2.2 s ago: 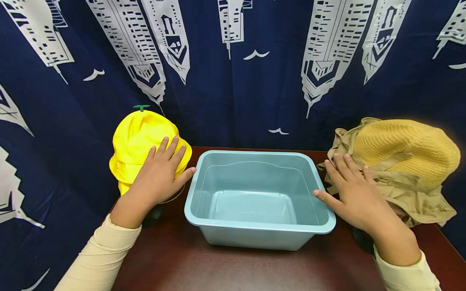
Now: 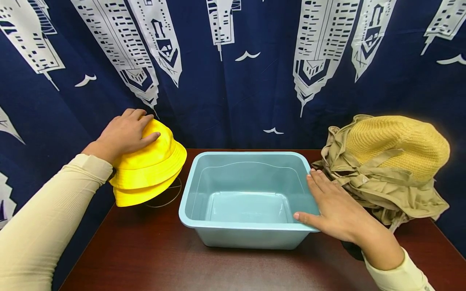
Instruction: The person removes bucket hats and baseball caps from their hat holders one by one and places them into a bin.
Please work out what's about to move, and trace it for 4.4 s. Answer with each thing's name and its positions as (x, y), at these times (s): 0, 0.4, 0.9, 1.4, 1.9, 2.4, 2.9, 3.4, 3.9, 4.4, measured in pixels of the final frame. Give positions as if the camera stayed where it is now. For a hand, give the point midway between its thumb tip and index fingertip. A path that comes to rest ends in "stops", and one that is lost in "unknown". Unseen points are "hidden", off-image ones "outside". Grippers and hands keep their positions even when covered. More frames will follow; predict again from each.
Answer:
yellow bucket hat with green sprout: (149, 154) (149, 153) (149, 153) (146, 150) (145, 150) (149, 147) (155, 140) (174, 142) (209, 154) (235, 174)
left hand: (160, 126) (160, 127) (160, 128) (157, 124) (158, 119) (164, 112) (171, 104) (193, 106) (237, 124) (266, 145)

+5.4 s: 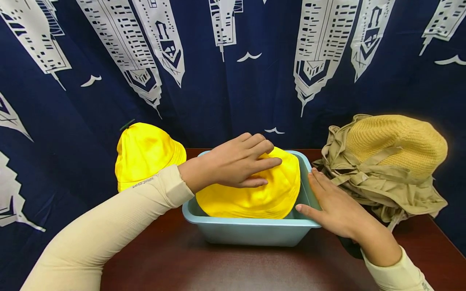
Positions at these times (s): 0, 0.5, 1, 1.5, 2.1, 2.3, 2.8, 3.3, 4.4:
yellow bucket hat with green sprout: (250, 188) (254, 194) (245, 195) (247, 199) stops
left hand: (278, 171) (280, 185) (269, 184) (268, 187) (260, 177) (252, 166) (220, 149) (182, 134) (167, 135)

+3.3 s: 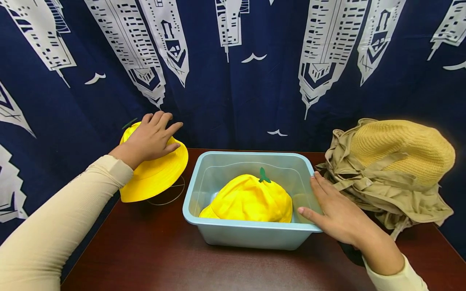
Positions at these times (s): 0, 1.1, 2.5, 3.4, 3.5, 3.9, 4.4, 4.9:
yellow bucket hat with green sprout: (154, 163) (153, 163) (151, 153) (166, 137) (168, 137) (166, 133) (190, 135) (225, 153)
left hand: (185, 134) (170, 135) (167, 123) (194, 105) (197, 107) (196, 103) (219, 104) (254, 131)

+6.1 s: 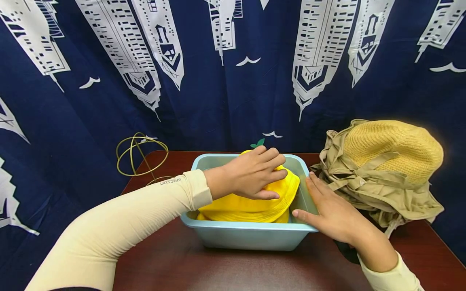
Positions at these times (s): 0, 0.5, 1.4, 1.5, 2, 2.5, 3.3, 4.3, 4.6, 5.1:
yellow bucket hat with green sprout: (251, 194) (248, 198) (240, 194) stops
left hand: (284, 183) (275, 190) (229, 176) (223, 177) (202, 193) stops

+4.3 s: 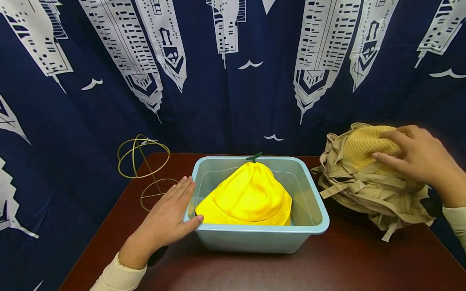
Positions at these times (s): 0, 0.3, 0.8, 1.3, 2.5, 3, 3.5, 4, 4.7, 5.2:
straw hat with beige fabric brim: (383, 167) (382, 166) (383, 164) (382, 148) (298, 136) (259, 161) (250, 172) (244, 181) stops
right hand: (384, 145) (384, 145) (383, 146) (387, 135) (299, 130) (255, 156) (241, 175) (237, 199) (236, 164) (234, 159)

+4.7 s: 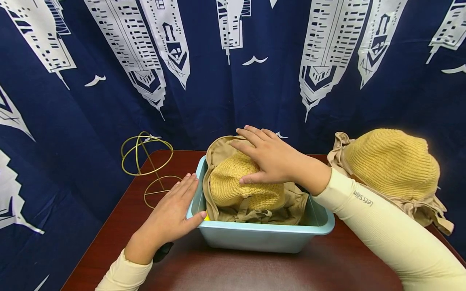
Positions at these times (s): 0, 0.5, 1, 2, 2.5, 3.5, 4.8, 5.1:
straw hat with beige fabric brim: (249, 180) (249, 180) (249, 181) (247, 191) (249, 199) (251, 195) stops
right hand: (240, 162) (238, 157) (240, 159) (240, 181) (243, 195) (286, 146) (372, 145) (374, 147)

